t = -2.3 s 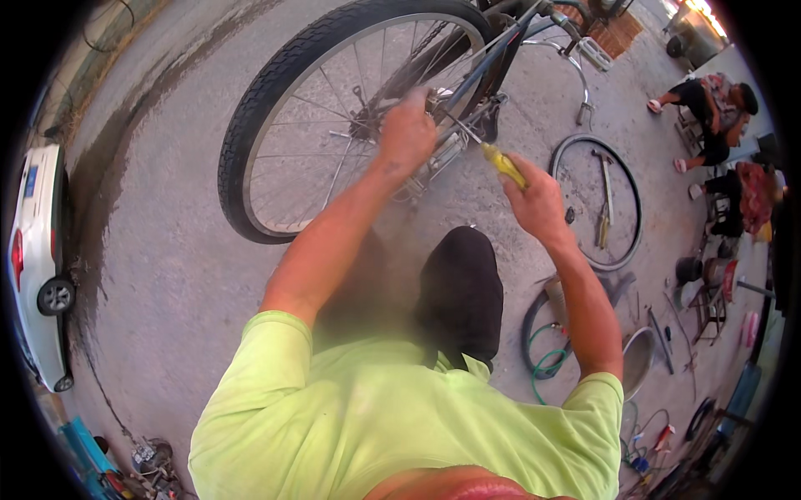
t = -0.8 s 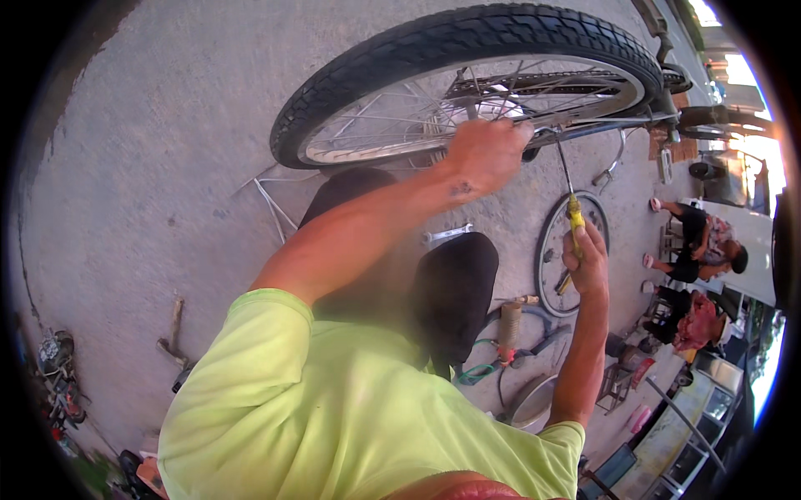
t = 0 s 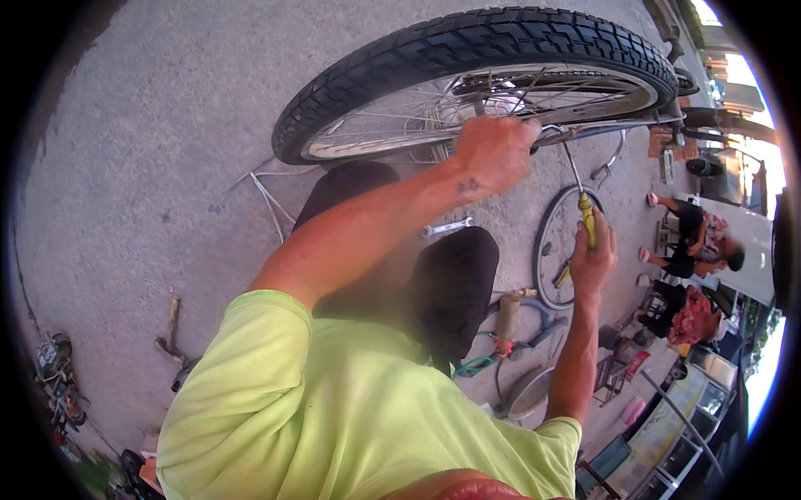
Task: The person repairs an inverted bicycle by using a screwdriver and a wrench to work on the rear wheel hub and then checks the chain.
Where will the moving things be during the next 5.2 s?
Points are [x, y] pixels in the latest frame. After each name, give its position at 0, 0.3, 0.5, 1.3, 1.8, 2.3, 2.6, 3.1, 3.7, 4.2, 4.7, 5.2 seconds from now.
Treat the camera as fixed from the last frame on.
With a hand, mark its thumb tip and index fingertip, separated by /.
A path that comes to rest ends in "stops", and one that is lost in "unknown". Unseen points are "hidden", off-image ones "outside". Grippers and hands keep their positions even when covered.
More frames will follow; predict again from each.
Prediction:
left hand: [524, 145]/[523, 142] [523, 141]/[522, 140] [522, 140]/[523, 139] [520, 139]/[532, 128] [519, 140]/[528, 130] [521, 140]/[535, 126] [522, 140]/[537, 125] [519, 141]/[532, 125] [521, 141]/[527, 129] stops
right hand: [583, 227]/[589, 212] [611, 227]/[586, 218] [601, 235]/[585, 227] [591, 238]/[577, 226] [588, 237]/[582, 227] [593, 239]/[585, 226] [591, 239]/[580, 225] [597, 240]/[589, 221] [592, 238]/[582, 219] [585, 239]/[579, 221] [595, 240]/[588, 221] [599, 237]/[587, 219]

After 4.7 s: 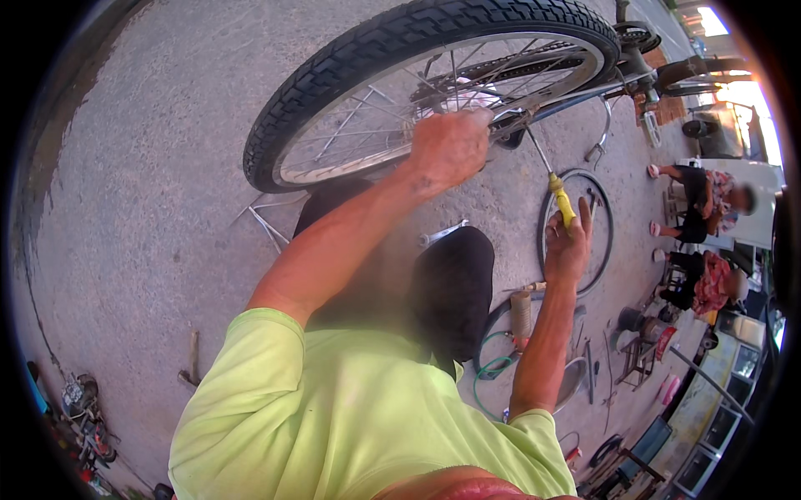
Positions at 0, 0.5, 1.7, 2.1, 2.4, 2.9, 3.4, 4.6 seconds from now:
right hand: [585, 219]/[576, 201] [588, 214]/[574, 198] [583, 217]/[573, 202] [581, 215]/[575, 199] [586, 220]/[577, 201] [584, 218]/[579, 200] [578, 213]/[577, 198] [567, 211]/[562, 202]

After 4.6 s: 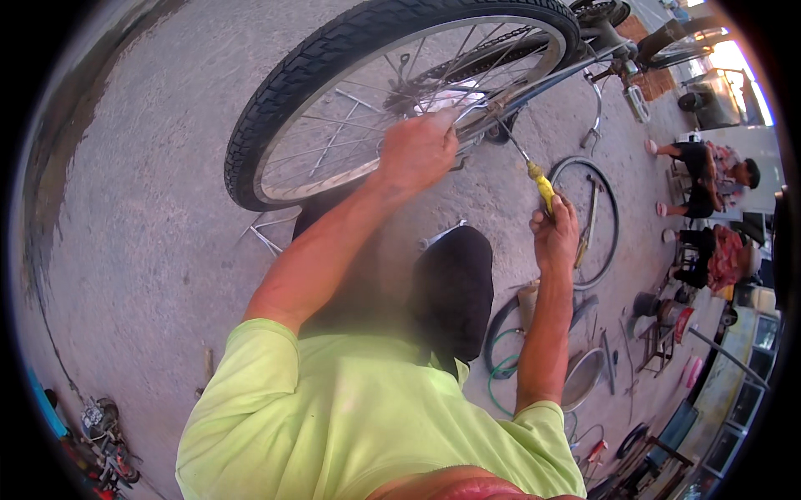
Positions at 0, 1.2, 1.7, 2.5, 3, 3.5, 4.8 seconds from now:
yellow-handled screwdriver: [534, 171] [536, 170] [535, 172] [526, 169] [510, 165] [522, 167] [519, 171]
metal bicycle kickstand: [464, 130] [464, 130] [464, 131] [476, 127] stops
left hand: [453, 133]/[456, 116] [454, 131]/[455, 116] [454, 131]/[454, 116] [465, 124]/[464, 125] [467, 97]/[471, 101] [461, 94]/[462, 100] [464, 92]/[465, 99]
right hand: [557, 198]/[551, 190] [555, 201]/[554, 188] [550, 208]/[557, 188] [543, 200]/[546, 185] [535, 193]/[524, 192] [540, 194]/[542, 185] [525, 198]/[544, 177]

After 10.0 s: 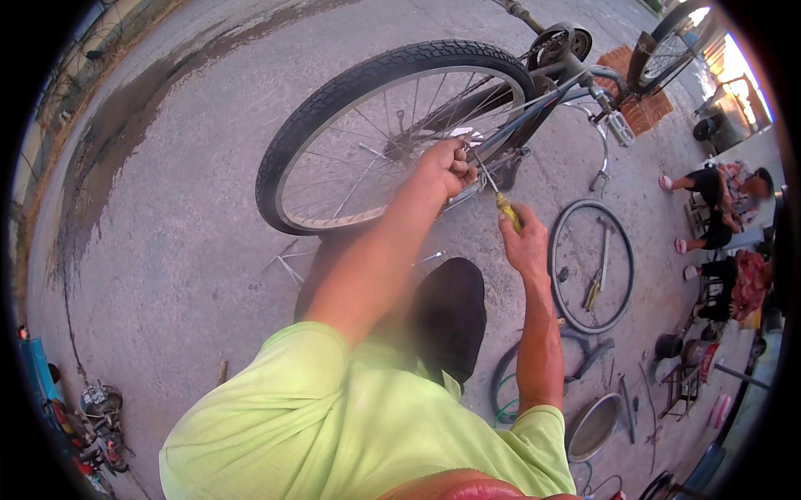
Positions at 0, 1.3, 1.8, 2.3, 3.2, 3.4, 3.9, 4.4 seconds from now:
yellow-handled screwdriver: [502, 201] [503, 204] [491, 295] hidden hidden hidden hidden hidden
metal bicycle kickstand: [473, 169] [473, 168] [466, 162] [471, 167] [432, 180] [436, 176] stops
left hand: [460, 139]/[461, 142] [459, 133]/[460, 141] [458, 139]/[458, 143] [454, 141]/[457, 145] [401, 180]/[409, 204] [408, 167]/[422, 190] [394, 183]/[428, 190] [397, 191]/[427, 190]
right hand: [504, 218]/[510, 206] [505, 222]/[512, 209] [477, 156]/[477, 134] [476, 152]/[474, 141] [479, 153]/[477, 141] [480, 154]/[478, 142] [483, 156]/[483, 145] [486, 157]/[487, 147]

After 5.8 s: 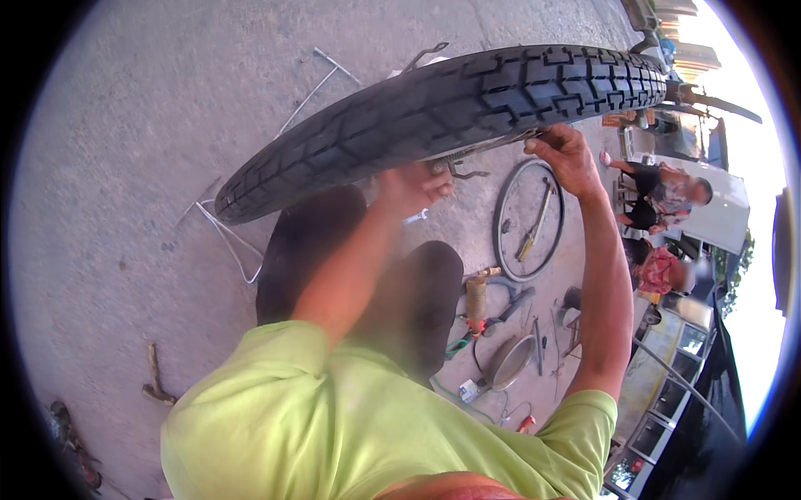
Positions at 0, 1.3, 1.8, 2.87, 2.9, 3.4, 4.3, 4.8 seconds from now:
left hand: [400, 142]/[439, 145] [403, 134]/[446, 124] [411, 142]/[442, 133] [433, 137]/[449, 133] [434, 136]/[450, 131] [431, 137]/[447, 130] [417, 137]/[444, 128] [415, 138]/[436, 124]
right hand: [529, 145]/[526, 131] [530, 145]/[527, 127] [535, 148]/[533, 133] [528, 139]/[521, 122] [528, 138]/[521, 121] [525, 123]/[525, 113] [521, 127]/[513, 121] [519, 126]/[511, 118]

